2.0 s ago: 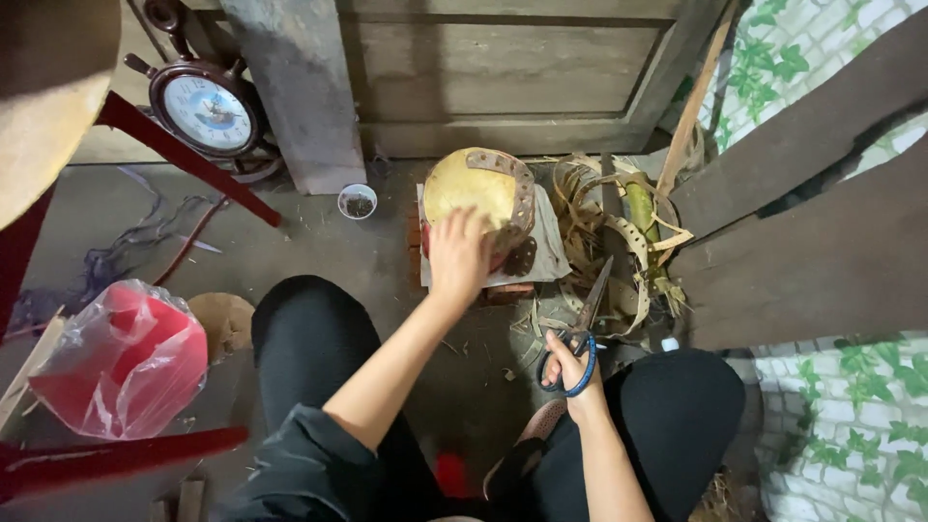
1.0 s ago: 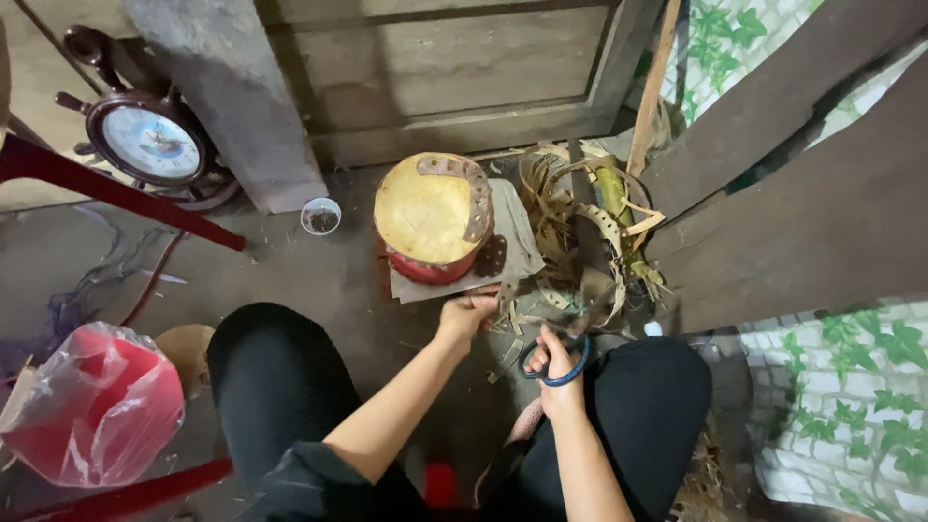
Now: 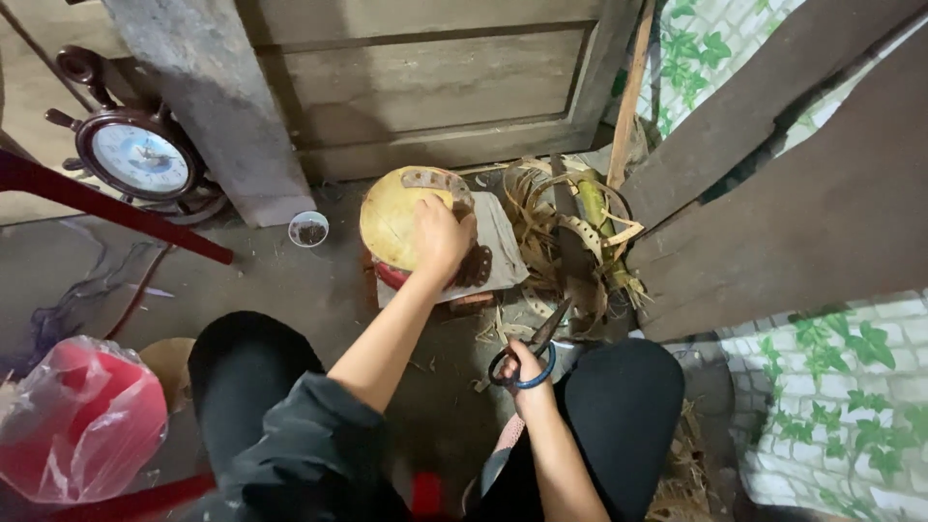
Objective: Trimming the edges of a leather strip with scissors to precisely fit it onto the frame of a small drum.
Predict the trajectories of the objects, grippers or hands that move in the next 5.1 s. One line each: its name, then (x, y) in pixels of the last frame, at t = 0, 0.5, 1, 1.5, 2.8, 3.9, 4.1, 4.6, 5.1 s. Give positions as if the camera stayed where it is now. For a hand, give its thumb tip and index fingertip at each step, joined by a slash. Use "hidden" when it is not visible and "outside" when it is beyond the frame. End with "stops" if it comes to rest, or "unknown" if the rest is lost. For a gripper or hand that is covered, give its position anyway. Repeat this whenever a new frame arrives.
large scissors with blue handle: (538, 342) (534, 345) (479, 344) (440, 372) (504, 215) (472, 233) (469, 238) (482, 241) (494, 281)
brown perforated leather strip: (463, 204) (460, 215) (446, 324) (384, 374) hidden hidden hidden hidden (380, 298)
left hand: (472, 218)/(441, 206) (460, 230)/(445, 229) (450, 329)/(447, 310) (402, 370)/(405, 346) (395, 278)/(400, 280) (390, 292)/(415, 289) (393, 295)/(412, 287) (369, 295)/(367, 295) (376, 312)/(357, 311)
right hand: (511, 336)/(510, 350) (509, 338)/(505, 358) (473, 374)/(489, 370) (445, 406)/(452, 391) (499, 261)/(513, 248) (494, 291)/(502, 268) (504, 294)/(506, 269) (526, 293)/(523, 268) (540, 324)/(540, 273)

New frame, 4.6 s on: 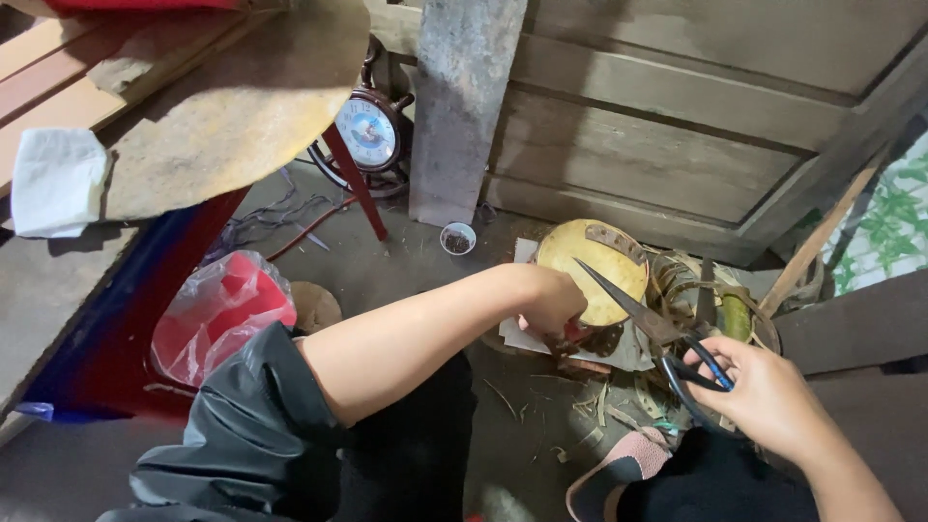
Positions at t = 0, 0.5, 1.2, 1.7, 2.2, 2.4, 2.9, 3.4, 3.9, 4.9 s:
large scissors with blue handle: (661, 331) (660, 371) (772, 471) (619, 450) (693, 432) (702, 434) (697, 448) (598, 469) (597, 472) (606, 480)
brown perforated leather strip: hidden (565, 339) (525, 329) (564, 319) (574, 428) (579, 429) (576, 432) (571, 433) (596, 417) (598, 451)
left hand: (544, 333)/(538, 332) (537, 350)/(522, 342) (513, 319)/(511, 317) (534, 327)/(544, 309) (554, 426)/(555, 410) (546, 395)/(555, 409) (539, 383)/(546, 404) (562, 390)/(567, 394) (592, 411)/(592, 413) (600, 422)/(596, 420)
right hand: (693, 395)/(695, 371) (700, 431)/(711, 383) outside/(815, 498) (603, 496)/(600, 482) (623, 454)/(650, 473) (617, 459)/(650, 464) (610, 456)/(649, 471) (597, 501)/(567, 459) (604, 513)/(559, 484) (601, 510)/(573, 498)

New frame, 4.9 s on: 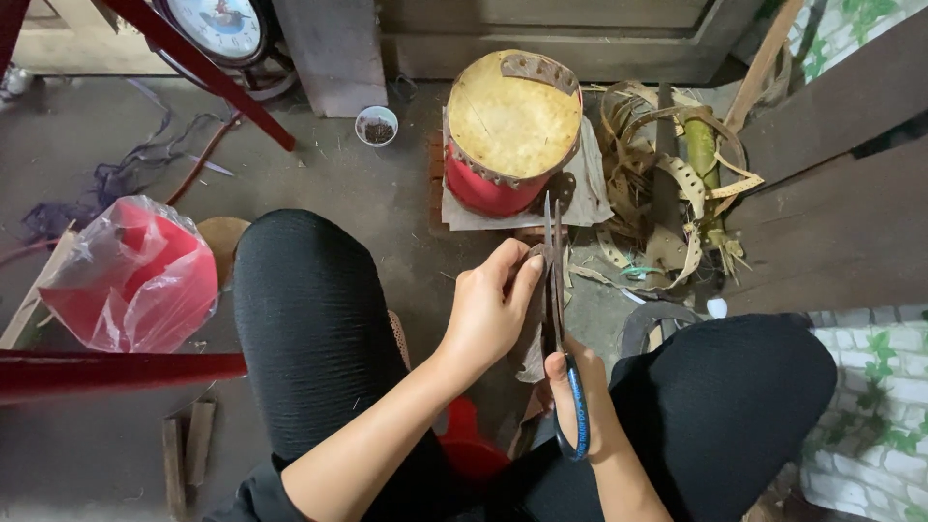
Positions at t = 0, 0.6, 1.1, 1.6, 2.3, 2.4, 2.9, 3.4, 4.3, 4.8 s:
large scissors with blue handle: (557, 326) (562, 329) (566, 331) (571, 334) (624, 298) (632, 291) (635, 288) (565, 324) stops
brown perforated leather strip: (538, 297) (537, 311) (531, 320) (519, 325) (523, 327) (525, 331) (542, 341) (537, 266) (544, 273) (544, 272)
left hand: (535, 266)/(532, 266) (543, 275)/(539, 277) (547, 279)/(539, 284) (540, 283)/(534, 291) (542, 295)/(533, 302) (549, 301)/(540, 310) (566, 351)/(551, 325) (534, 268)/(540, 277) (541, 278)/(552, 279) (539, 278)/(551, 281)
right hand: (549, 355)/(531, 353) (556, 357)/(529, 329) (570, 359)/(545, 369) (580, 369)/(555, 381) (609, 328)/(584, 348) (594, 322)/(585, 344) (578, 326)/(577, 331) (580, 358)/(534, 364) (582, 365)/(535, 369) (578, 368)/(537, 359)

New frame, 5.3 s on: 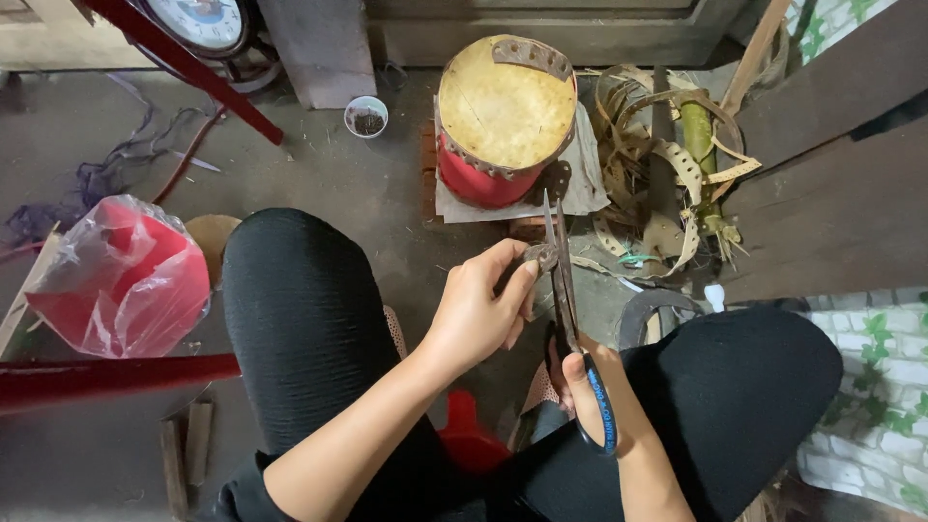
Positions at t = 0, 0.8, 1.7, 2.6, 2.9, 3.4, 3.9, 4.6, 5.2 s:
large scissors with blue handle: (566, 319) (580, 320) (569, 338) (567, 333) (563, 337) (562, 337) (566, 338) (606, 303) (625, 277)
brown perforated leather strip: (538, 262) (544, 287) (531, 278) (539, 293) (528, 276) (529, 278) (525, 279) (520, 253) (538, 313)
left hand: (531, 270)/(543, 273) (537, 295)/(547, 302) (519, 287)/(522, 298) (529, 300)/(537, 313) (514, 285)/(517, 297) (516, 287)/(523, 296) (511, 286)/(516, 298) (511, 281)/(530, 248) (517, 325)/(531, 285)
right hand: (572, 355)/(542, 356) (576, 354)/(563, 354) (603, 378)/(545, 384) (583, 376)/(550, 378) (586, 384)/(540, 381) (584, 383)/(539, 380) (572, 382)/(565, 394) (636, 339)/(571, 353) (580, 313)/(572, 323)

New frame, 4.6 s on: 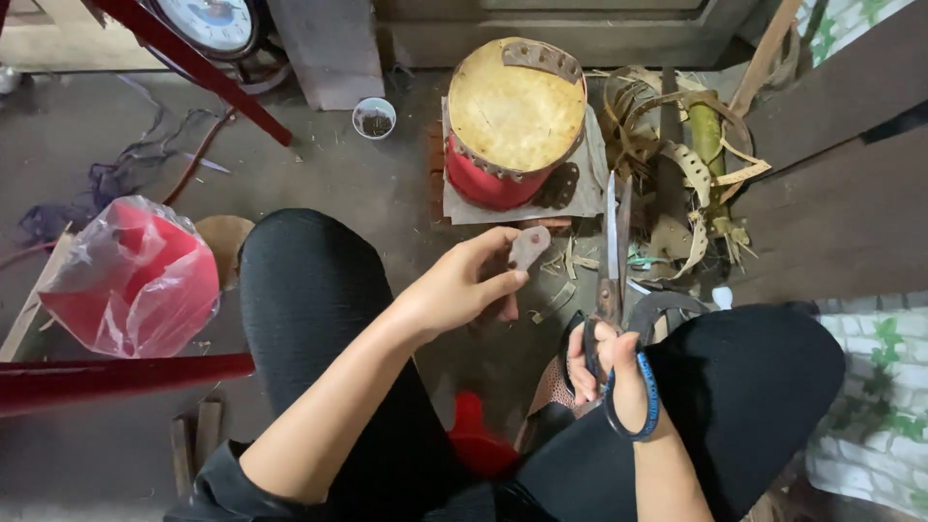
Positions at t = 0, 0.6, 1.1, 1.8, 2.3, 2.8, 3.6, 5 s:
large scissors with blue handle: (610, 302) (629, 277) (650, 271) (620, 271) (539, 300) (545, 306) (542, 309) (577, 291)
brown perforated leather strip: (525, 252) (543, 312) (537, 254) (521, 240) (479, 198) (499, 209) (491, 201) (509, 217)
left hand: (517, 280)/(535, 247) (522, 323)/(536, 283) (466, 229)/(477, 231) (529, 253)/(529, 270) (502, 225)/(491, 226) (519, 243)/(513, 240) (511, 237)/(498, 239) (527, 251)/(513, 255)
right hand: (640, 337)/(576, 352) (585, 312)/(577, 322) (592, 295)/(587, 308) (565, 287)/(557, 309) (548, 329)/(518, 337) (552, 332)/(521, 348) (545, 341)/(526, 351) (587, 309)/(556, 344)

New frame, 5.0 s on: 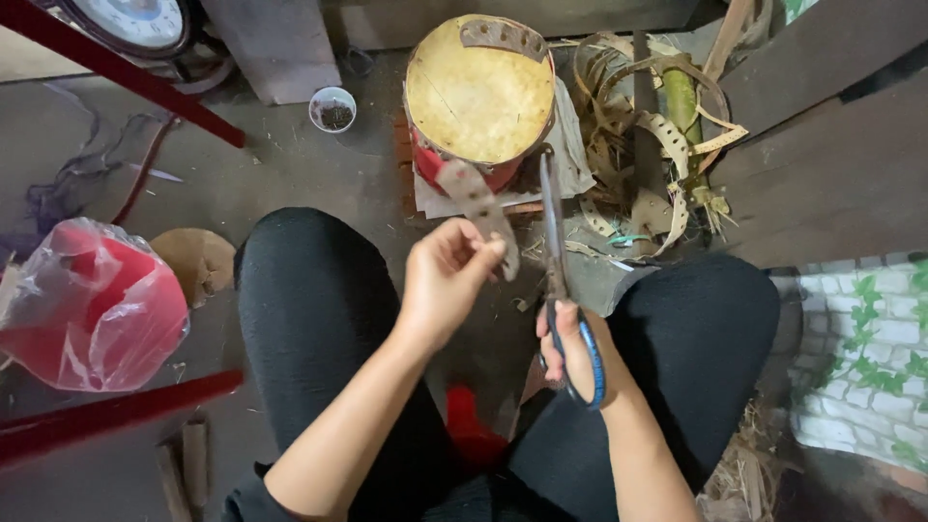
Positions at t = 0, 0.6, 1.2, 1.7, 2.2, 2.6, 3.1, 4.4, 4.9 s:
large scissors with blue handle: (558, 283) (640, 265) (666, 267) (646, 268) (560, 298) (515, 309) (516, 303) (521, 307) (514, 312)
brown perforated leather strip: (480, 212) (526, 260) (543, 310) (516, 251) (476, 195) (465, 182) (453, 204) (449, 216) (465, 189)
left hand: (502, 247)/(488, 252) (521, 297)/(516, 287) (495, 306)/(514, 305) (489, 243)/(475, 199) (480, 230)/(482, 220) (466, 233)/(462, 206) (470, 238)/(455, 235) (476, 245)/(452, 249) (474, 240)/(464, 225)
right hand: (569, 302)/(540, 338) (573, 293)/(583, 305) (589, 291)/(610, 293) (549, 305)/(584, 303) (520, 324)/(541, 336) (526, 349)/(495, 327) (534, 339)/(493, 328) (533, 344)/(498, 347) (528, 352)/(494, 346)

